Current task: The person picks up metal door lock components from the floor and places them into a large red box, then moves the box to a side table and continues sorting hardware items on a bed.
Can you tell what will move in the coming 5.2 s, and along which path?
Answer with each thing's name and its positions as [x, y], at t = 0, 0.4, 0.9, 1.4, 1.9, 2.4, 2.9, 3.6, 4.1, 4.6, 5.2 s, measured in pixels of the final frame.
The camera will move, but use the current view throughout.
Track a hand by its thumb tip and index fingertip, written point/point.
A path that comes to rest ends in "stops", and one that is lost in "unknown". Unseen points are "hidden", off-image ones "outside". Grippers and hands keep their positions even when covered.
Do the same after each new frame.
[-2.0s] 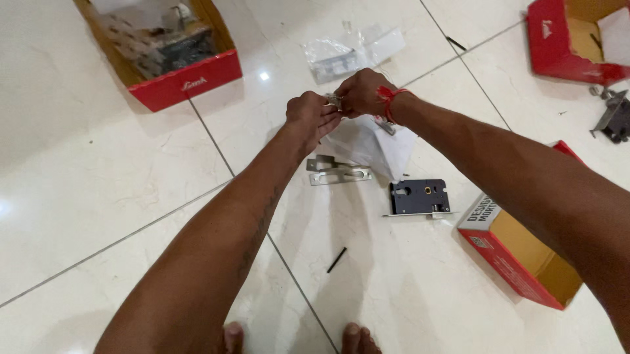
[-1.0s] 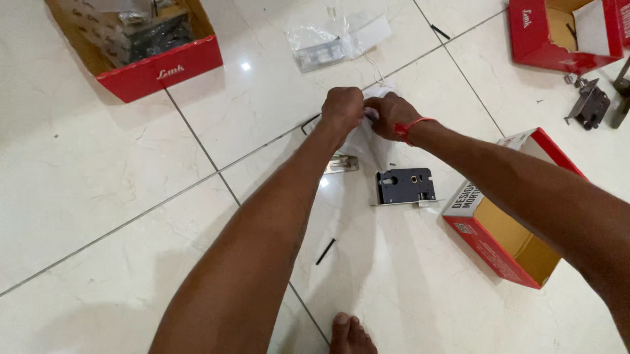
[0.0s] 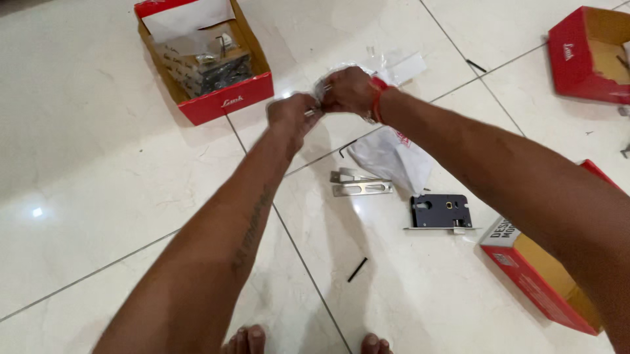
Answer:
red cardboard box base: [205, 59] [205, 59] [205, 59] [205, 59] [205, 59] [205, 59] [191, 55] [235, 75] [224, 90] [232, 96] [232, 96]
flat slotted silver faceplate: [362, 188] [362, 188] [362, 188] [340, 157] [264, 63] hidden hidden hidden hidden hidden hidden
silver strike plate with lip: [351, 176] [351, 176] [351, 176] [351, 176] [351, 176] [351, 176] [325, 159] [316, 128] hidden hidden hidden
left hand: [313, 99]/[312, 100] [289, 88]/[290, 88] [324, 125]/[329, 123] [330, 158]/[336, 152] [267, 72]/[263, 70] [241, 74]/[216, 37] [239, 100]/[222, 72] [260, 110]/[259, 110] [261, 112]/[265, 110] [242, 74]/[240, 75] [313, 130]/[316, 134]
right hand: [321, 107]/[312, 99] [328, 82]/[322, 72] [350, 144]/[347, 139] [348, 154]/[352, 149] [335, 110]/[337, 79] [339, 163]/[335, 148] [337, 168]/[335, 152] [314, 123]/[305, 129] [272, 106]/[285, 98] [264, 76]/[267, 79] [329, 134]/[322, 117]

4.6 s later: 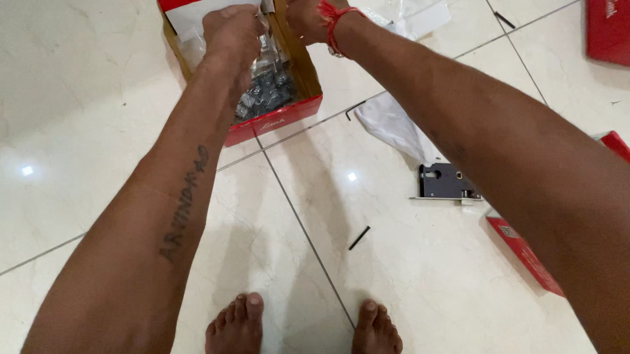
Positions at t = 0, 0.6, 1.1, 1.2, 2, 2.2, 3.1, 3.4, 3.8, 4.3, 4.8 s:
white cloth drawstring bag: [392, 126] [392, 126] [392, 126] [392, 126] [392, 126] [392, 126] [351, 106] [347, 95] [309, 89] [302, 104] [302, 104]
clear plastic packet of hardware: [418, 18] [418, 18] [418, 18] [418, 18] [418, 18] [418, 18] [418, 18] [418, 18] [418, 18] [418, 18] [480, 70]
small black Allen key: [353, 108] [353, 108] [370, 80] [366, 83] hidden hidden hidden hidden hidden hidden hidden
left hand: [262, 22]/[260, 23] [335, 96]/[338, 101] [345, 88]/[343, 79] [347, 97]/[345, 83] [285, 27]/[288, 15] [237, 17]/[242, 8] [336, 75]/[326, 78] [330, 78]/[329, 75] [283, 70]/[280, 71] [325, 40]/[329, 27] [402, 101]/[411, 89]
right hand: [287, 28]/[290, 31] [353, 103]/[347, 83] [358, 86]/[361, 87] [355, 90]/[358, 87] [303, 5]/[302, 10] outside [354, 94]/[371, 90] [358, 73]/[362, 69] [326, 69]/[328, 60] [424, 85]/[429, 68] [431, 91]/[429, 101]

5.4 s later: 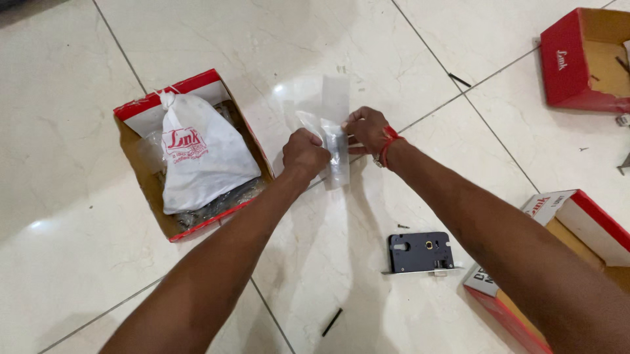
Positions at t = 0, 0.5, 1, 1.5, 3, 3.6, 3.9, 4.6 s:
clear plastic packet of hardware: [332, 138] [209, 153] [141, 107] stops
black mortise lock body: [420, 253] [420, 253] [420, 253] [420, 253] [359, 190] [199, 142] [172, 135] [165, 143]
black square spindle rod: [332, 323] [332, 323] [332, 323] [332, 323] [332, 323] [332, 323] [332, 323] [259, 188]
long black screw: [419, 194] [419, 194] [419, 194] [339, 146] hidden hidden hidden hidden
left hand: [326, 158]/[317, 145] [203, 180]/[208, 177] [299, 156]/[291, 136] [356, 194]/[356, 182] [328, 216]/[330, 183] [242, 164]/[202, 166] [223, 142]/[184, 138] [228, 170]/[216, 160]
right hand: [342, 127]/[346, 125] [238, 151]/[231, 143] [373, 105]/[374, 105] [364, 132]/[363, 130] [375, 175]/[380, 181] [240, 96]/[236, 90] [266, 184]/[265, 178] [271, 191]/[278, 187]

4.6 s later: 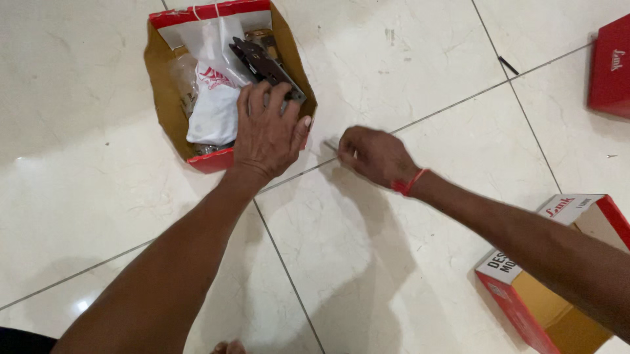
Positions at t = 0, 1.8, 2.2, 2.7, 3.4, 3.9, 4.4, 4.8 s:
red cardboard box base: [228, 87] [228, 87] [228, 87] [228, 87] [228, 87] [160, 140] [136, 173] [114, 162]
red Designer Mortise Set box lid: [556, 290] [101, 0] [125, 32] [134, 22] [128, 30] [143, 54] [98, 73] [88, 52]
left hand: [307, 119]/[295, 103] outside [133, 5]/[130, 25] [121, 4]/[148, 36] [144, 43]/[144, 78] [149, 41]/[156, 71] [114, 49]/[100, 58] [73, 41]/[65, 51]
right hand: [339, 155]/[346, 154] outside [242, 24]/[261, 16] [247, 52]/[272, 54] [253, 59]/[262, 68] [255, 57]/[258, 77] [222, 78]/[242, 83] [189, 78]/[221, 95]

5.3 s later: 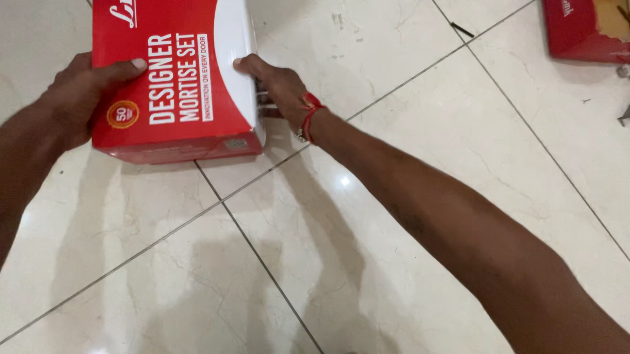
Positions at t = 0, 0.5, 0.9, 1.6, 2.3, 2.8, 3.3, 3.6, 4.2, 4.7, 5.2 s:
red cardboard box base: [187, 157] [212, 161] [211, 160] hidden hidden hidden hidden hidden hidden hidden hidden
red Designer Mortise Set box lid: [175, 75] [200, 80] [199, 72] [266, 247] outside outside outside [205, 184] outside outside outside
left hand: [144, 64]/[137, 65] [141, 78]/[161, 95] [128, 59]/[167, 77] [178, 247]/[212, 261] unknown
right hand: [239, 65]/[246, 81] [256, 79]/[261, 104] [262, 70]/[261, 96] [352, 276]/[333, 256] outside outside outside/[303, 353] [440, 162]/[374, 185] outside outside outside

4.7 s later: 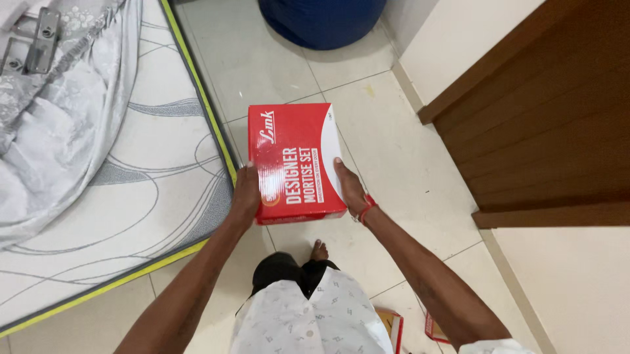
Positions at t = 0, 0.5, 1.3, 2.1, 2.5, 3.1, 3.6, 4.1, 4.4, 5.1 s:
red Designer Mortise Set box lid: [295, 162] [281, 112] [261, 20] outside outside outside outside outside outside hidden
left hand: [249, 164]/[257, 168] [239, 108]/[255, 126] [226, 20]/[238, 46] outside outside outside outside outside outside [153, 23]/[154, 40]
right hand: [337, 161]/[328, 168] [317, 103]/[311, 114] [292, 16]/[286, 32] outside outside outside outside outside outside outside

